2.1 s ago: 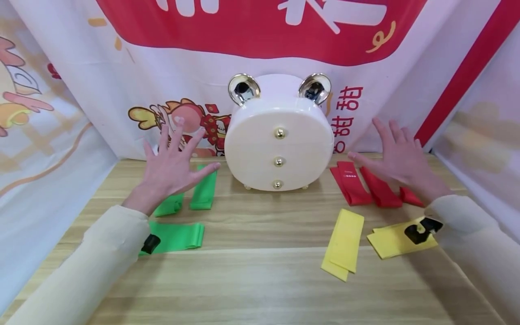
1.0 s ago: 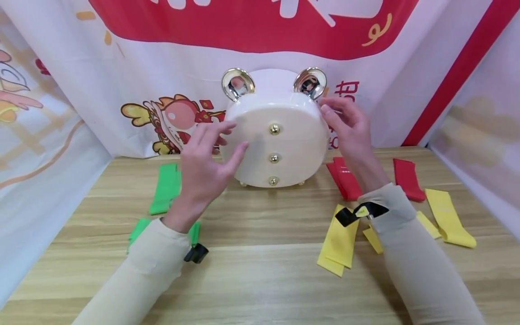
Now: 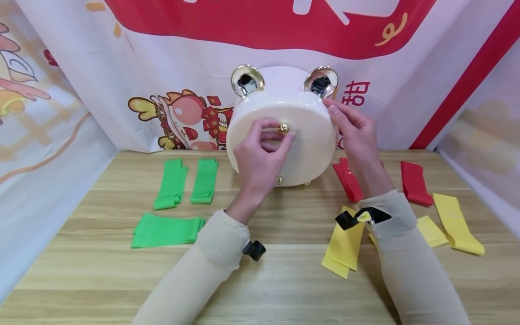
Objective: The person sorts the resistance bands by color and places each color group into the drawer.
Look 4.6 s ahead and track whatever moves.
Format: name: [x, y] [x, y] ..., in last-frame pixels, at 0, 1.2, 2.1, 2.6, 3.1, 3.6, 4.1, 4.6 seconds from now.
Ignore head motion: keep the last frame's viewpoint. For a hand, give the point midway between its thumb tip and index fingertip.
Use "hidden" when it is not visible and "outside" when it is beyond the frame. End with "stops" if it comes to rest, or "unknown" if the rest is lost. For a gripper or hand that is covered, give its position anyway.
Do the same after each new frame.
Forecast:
white top drawer with gold knob: [283, 123] [284, 122] [285, 128] [285, 135] [285, 140] [286, 143] stops
left hand: [282, 130] [280, 128] [282, 139] [283, 149] [284, 155] [284, 159] [285, 163] [284, 165]

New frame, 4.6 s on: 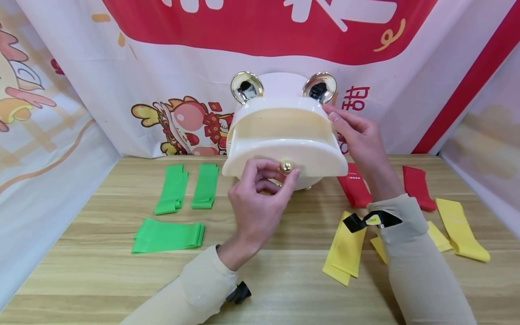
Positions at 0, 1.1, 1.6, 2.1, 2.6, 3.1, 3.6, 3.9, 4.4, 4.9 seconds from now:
green resistance band: [167, 236] [167, 236] [167, 236] [167, 236] [167, 236] [182, 240] [183, 242] [181, 242] [175, 238] [185, 230]
left hand: [283, 169] [217, 188] [188, 196] [189, 214] [193, 228] [195, 229] [195, 232] [192, 234] [185, 222] [176, 206]

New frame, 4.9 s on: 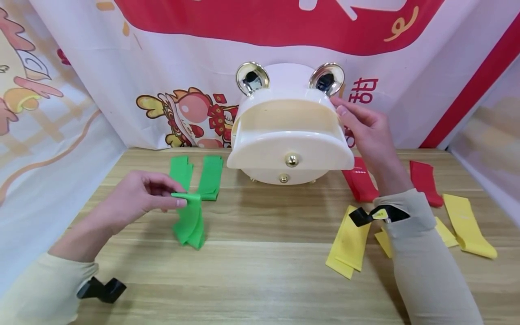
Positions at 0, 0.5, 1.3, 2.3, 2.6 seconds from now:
green resistance band: [189, 221] [193, 208] [181, 172] [209, 129] [210, 109]
left hand: [180, 198] [176, 183] [167, 146] [189, 91] [194, 64]

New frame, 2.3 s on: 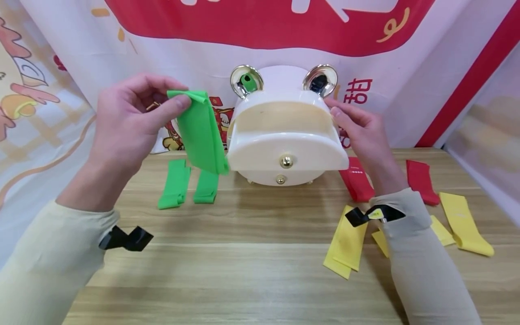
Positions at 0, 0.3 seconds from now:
green resistance band: [201, 132] [202, 113]
left hand: [182, 95] [187, 68]

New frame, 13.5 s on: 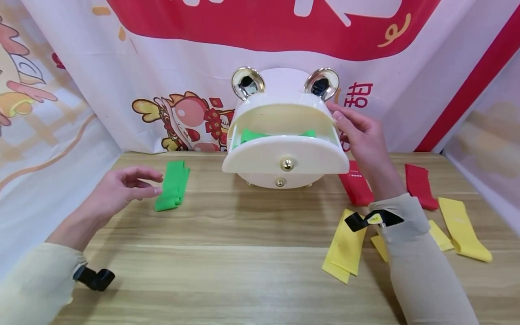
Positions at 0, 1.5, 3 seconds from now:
green resistance band: [173, 185] [174, 184] [173, 163]
left hand: [158, 182] [166, 201] [150, 141]

